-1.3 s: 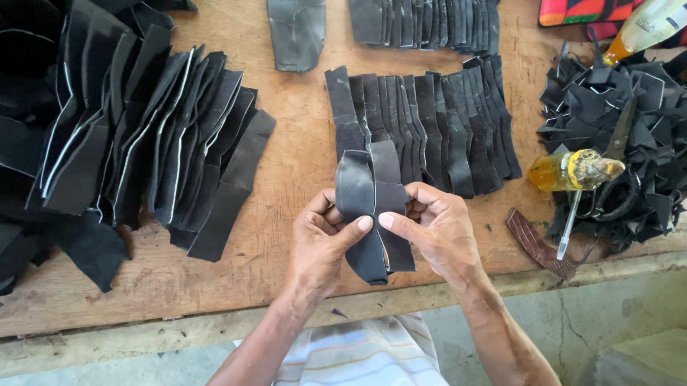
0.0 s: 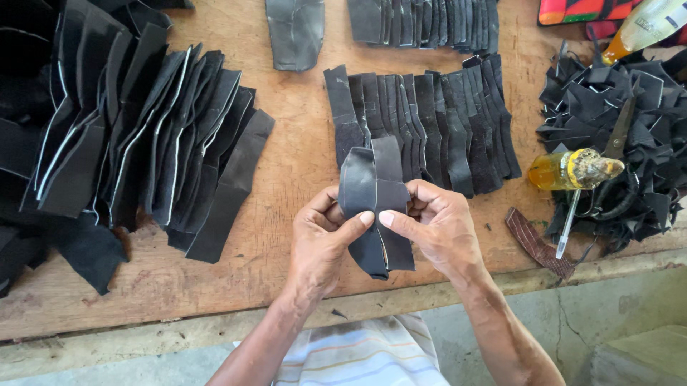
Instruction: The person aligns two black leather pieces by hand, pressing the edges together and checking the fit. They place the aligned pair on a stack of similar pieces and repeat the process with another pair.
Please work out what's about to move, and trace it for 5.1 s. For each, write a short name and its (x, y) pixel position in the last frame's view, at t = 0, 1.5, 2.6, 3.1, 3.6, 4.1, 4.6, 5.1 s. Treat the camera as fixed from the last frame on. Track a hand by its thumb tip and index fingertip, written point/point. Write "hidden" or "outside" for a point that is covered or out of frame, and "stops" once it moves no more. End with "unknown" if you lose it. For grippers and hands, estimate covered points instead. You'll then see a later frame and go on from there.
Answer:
pair of black leather pieces: (376, 208) (373, 218) (372, 220) (373, 223) (377, 220) (380, 223) stops
left hand: (370, 215)/(365, 191) (370, 217)/(370, 197) (370, 209)/(367, 183) (371, 209)/(368, 179) (372, 206)/(369, 176) (372, 202)/(373, 183) (374, 204)/(363, 159) (371, 192)/(369, 169)
right hand: (384, 216)/(385, 201) (384, 217)/(385, 206) (386, 206)/(385, 200) (388, 207)/(387, 196) (390, 203)/(391, 191) (394, 200)/(392, 187) (399, 193)/(392, 180) (397, 196)/(398, 183)

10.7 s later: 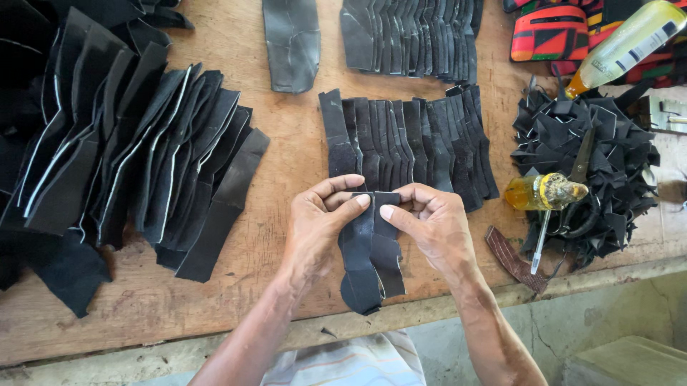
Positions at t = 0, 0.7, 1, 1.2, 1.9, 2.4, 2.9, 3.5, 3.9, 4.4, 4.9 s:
pair of black leather pieces: (370, 248) (370, 248) (370, 248) (370, 249) (370, 250) (370, 251) (366, 245) (371, 245) (367, 248) (364, 231) (348, 203)
left hand: (366, 201)/(361, 179) (365, 199)/(361, 175) (365, 200)/(360, 176) (366, 201)/(362, 176) (368, 202)/(365, 181) (366, 213)/(359, 181) (363, 213)/(355, 176) (362, 205)/(367, 196) (373, 208)/(372, 197) (368, 226)/(360, 196) (333, 205)/(319, 183)
right hand: (386, 213)/(384, 200) (384, 209)/(383, 202) (384, 210)/(382, 203) (382, 208)/(383, 200) (380, 211)/(380, 204) (384, 216)/(382, 205) (380, 220)/(378, 201) (384, 206)/(380, 201) (382, 201)/(378, 199) (372, 214)/(375, 210) (380, 235)/(372, 196)

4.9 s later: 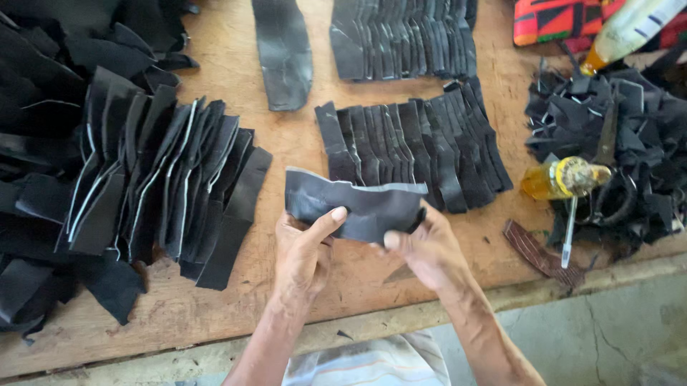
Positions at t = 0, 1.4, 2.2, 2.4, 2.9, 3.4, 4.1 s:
pair of black leather pieces: (356, 208) (389, 219) stops
left hand: (341, 211)/(327, 191) (379, 217)/(377, 201) (374, 211)/(367, 194) (376, 210)/(367, 198) (378, 215)/(373, 186) stops
right hand: (389, 237)/(381, 200) (396, 224)/(399, 186) (396, 220)/(395, 189) (397, 220)/(397, 188) (397, 215)/(402, 186) (396, 216)/(399, 186) (393, 215)/(391, 188)

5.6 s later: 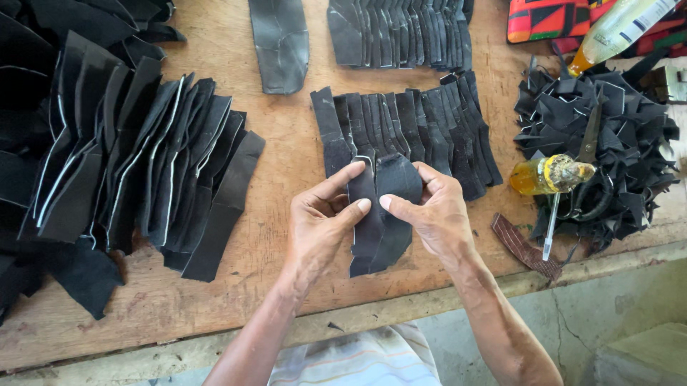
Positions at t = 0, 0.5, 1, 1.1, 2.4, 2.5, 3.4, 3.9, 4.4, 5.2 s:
pair of black leather pieces: (381, 213) (380, 218) (379, 216) (379, 216) (382, 219) (382, 219) (380, 219) (379, 225) (377, 231) (374, 232)
right hand: (385, 200)/(388, 175) (381, 203)/(383, 177) (384, 202)/(384, 175) (384, 201)/(384, 175) (385, 198)/(387, 180) (386, 197)/(388, 179) (381, 199)/(384, 183) (380, 197)/(383, 167) (377, 199)/(380, 180) (387, 176)/(386, 178)

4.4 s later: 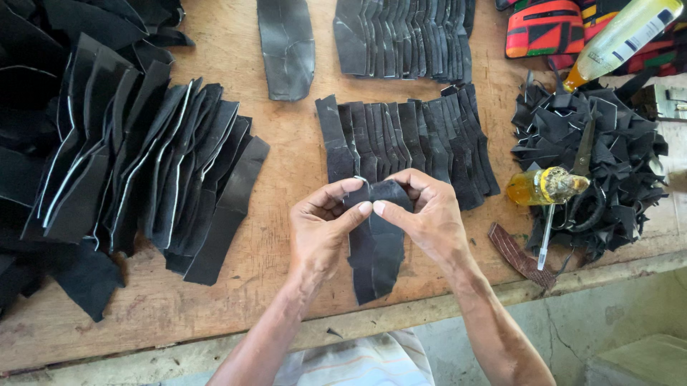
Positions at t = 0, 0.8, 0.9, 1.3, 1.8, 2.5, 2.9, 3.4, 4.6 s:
left hand: (367, 208)/(360, 185) (370, 208)/(361, 183) (371, 209)/(361, 182) (370, 206)/(361, 181) (370, 207)/(364, 182) (368, 203)/(361, 178) (368, 202)/(361, 177) (368, 202)/(361, 177) (358, 195)/(355, 178)
right hand: (377, 206)/(381, 187) (387, 184)/(386, 185) (387, 184)/(386, 185) (386, 183)/(385, 185) (385, 184)/(384, 184) (384, 185)/(382, 187) (382, 185)/(383, 187) stops

